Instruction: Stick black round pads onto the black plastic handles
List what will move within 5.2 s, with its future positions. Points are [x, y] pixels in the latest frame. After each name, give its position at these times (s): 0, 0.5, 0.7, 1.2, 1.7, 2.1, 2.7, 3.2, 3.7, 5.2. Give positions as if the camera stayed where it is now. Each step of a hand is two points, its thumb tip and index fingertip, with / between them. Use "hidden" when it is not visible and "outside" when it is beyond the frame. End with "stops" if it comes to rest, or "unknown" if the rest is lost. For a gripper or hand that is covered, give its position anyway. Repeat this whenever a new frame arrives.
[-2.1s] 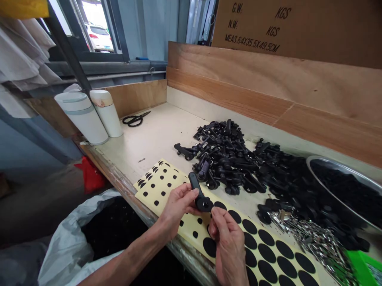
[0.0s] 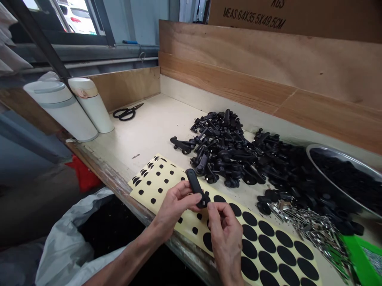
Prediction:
black round pad: hidden hidden hidden hidden [219, 201] [219, 201] [219, 206] [223, 209] [223, 202] [217, 196]
left hand: [201, 194]/[202, 190] [202, 201]/[200, 192] [200, 197]/[199, 190] [200, 195]/[200, 189] [139, 205]/[144, 193] [215, 216]/[218, 205] [213, 214]/[215, 204] [215, 203]/[217, 203] [221, 201]/[217, 204] [194, 190]/[200, 197]
right hand: [210, 202]/[208, 213] [214, 208]/[211, 212] [224, 212]/[215, 201] [209, 220]/[206, 196] [233, 209]/[229, 204] [227, 205]/[225, 205] [225, 210]/[224, 216] [229, 213]/[229, 219] [231, 203]/[228, 210] [225, 198]/[224, 210]

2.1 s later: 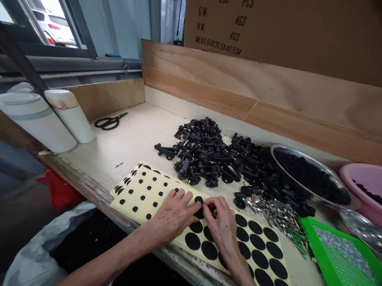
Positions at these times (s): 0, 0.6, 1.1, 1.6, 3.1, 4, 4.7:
black round pad: [199, 201] [199, 205] [201, 206] [201, 200] [194, 195] [182, 203] [182, 203]
left hand: [197, 216]/[199, 205] [195, 214]/[197, 205] [195, 203]/[196, 202] [199, 199]/[196, 203] [175, 192]/[181, 198] [177, 190]/[183, 195] [177, 191]/[183, 194]
right hand: [207, 204]/[206, 205] [206, 209]/[205, 214] [206, 209]/[207, 215] [208, 201]/[207, 208] [202, 196]/[203, 207] [191, 200]/[191, 213] [190, 201]/[189, 213]

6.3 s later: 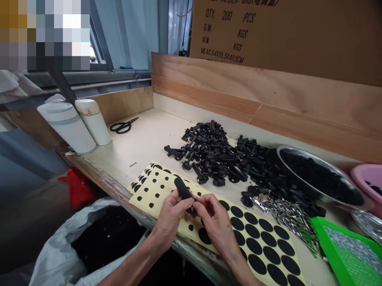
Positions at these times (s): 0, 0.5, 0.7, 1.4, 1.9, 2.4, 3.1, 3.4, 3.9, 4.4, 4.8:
black plastic handle: hidden hidden hidden hidden hidden [187, 162] [200, 202] [196, 206] [183, 193] stops
black round pad: hidden [204, 210] [204, 210] [207, 214] [203, 200] [216, 192] [206, 197] [201, 199] [194, 203] [192, 202] [191, 202]
right hand: [199, 200]/[198, 205] [219, 214]/[215, 211] [212, 211]/[210, 212] [214, 213]/[216, 221] [210, 202]/[209, 205] [223, 200]/[222, 206] [207, 195]/[222, 179] [207, 196]/[217, 182] [202, 202]/[204, 218] [199, 201]/[201, 214] [198, 202]/[199, 213]

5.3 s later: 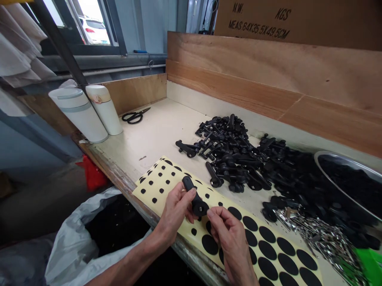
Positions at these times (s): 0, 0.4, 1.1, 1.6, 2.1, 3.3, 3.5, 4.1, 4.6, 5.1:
black plastic handle: [193, 196] [194, 196] [194, 196] [194, 195] [194, 199] [144, 194] hidden hidden hidden hidden
black round pad: [201, 208] [201, 208] [201, 209] [202, 208] [201, 215] [145, 212] hidden hidden hidden hidden
black round pad: [215, 232] [215, 232] [215, 232] [215, 232] [215, 232] [215, 232] [215, 232] [215, 232] [214, 231] [219, 216]
left hand: [197, 188]/[196, 194] [197, 188]/[196, 193] [199, 188]/[197, 194] [204, 202]/[198, 193] [203, 204]/[197, 197] [153, 215]/[156, 184] [140, 220]/[148, 205] [209, 246]/[213, 228] [203, 241]/[207, 231] [215, 216]/[210, 223]
right hand: [208, 209]/[208, 221] [209, 209]/[208, 221] [208, 209]/[209, 222] [212, 212]/[207, 221] [227, 220]/[216, 216] [226, 225]/[222, 227] [222, 234]/[222, 233] [225, 233]/[224, 224] [223, 239]/[222, 246] [230, 226]/[227, 208]

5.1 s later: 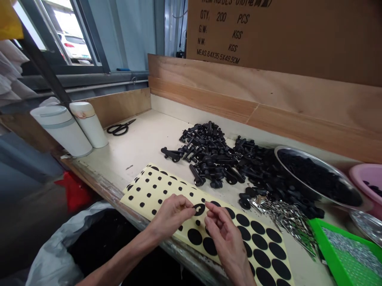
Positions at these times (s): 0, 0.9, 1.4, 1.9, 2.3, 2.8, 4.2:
black plastic handle: [172, 154] [175, 155] [193, 191] [192, 178] [174, 184] stops
black round pad: [199, 209] hidden hidden hidden [196, 185] [184, 195] [184, 196]
left hand: [195, 209]/[192, 216] [171, 157]/[175, 155] [185, 187]/[190, 185] [183, 177]/[182, 170] [176, 181]/[183, 186] [178, 182]/[183, 188] [178, 183]/[183, 190]

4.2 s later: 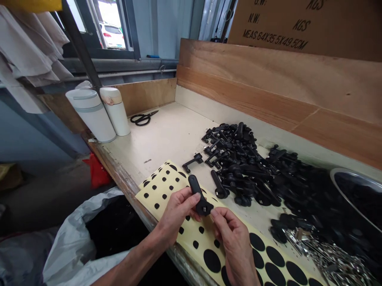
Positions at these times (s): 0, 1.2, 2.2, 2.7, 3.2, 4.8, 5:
black round pad: [205, 208] [208, 210] [203, 213] [202, 218] hidden hidden hidden
black round pad: [212, 261] [212, 261] [212, 261] [212, 261] [212, 261] [218, 261] [218, 229]
left hand: [202, 193]/[205, 201] [206, 208]/[206, 200] [205, 204]/[204, 200] [212, 207]/[206, 206] [123, 213]/[120, 203] [207, 256]/[212, 253] [212, 232]/[209, 235]
right hand: [212, 208]/[211, 218] [213, 210]/[213, 221] [211, 201]/[209, 212] [216, 207]/[204, 209] [220, 268]/[221, 269] [230, 269]/[230, 275] [230, 240]/[224, 225]

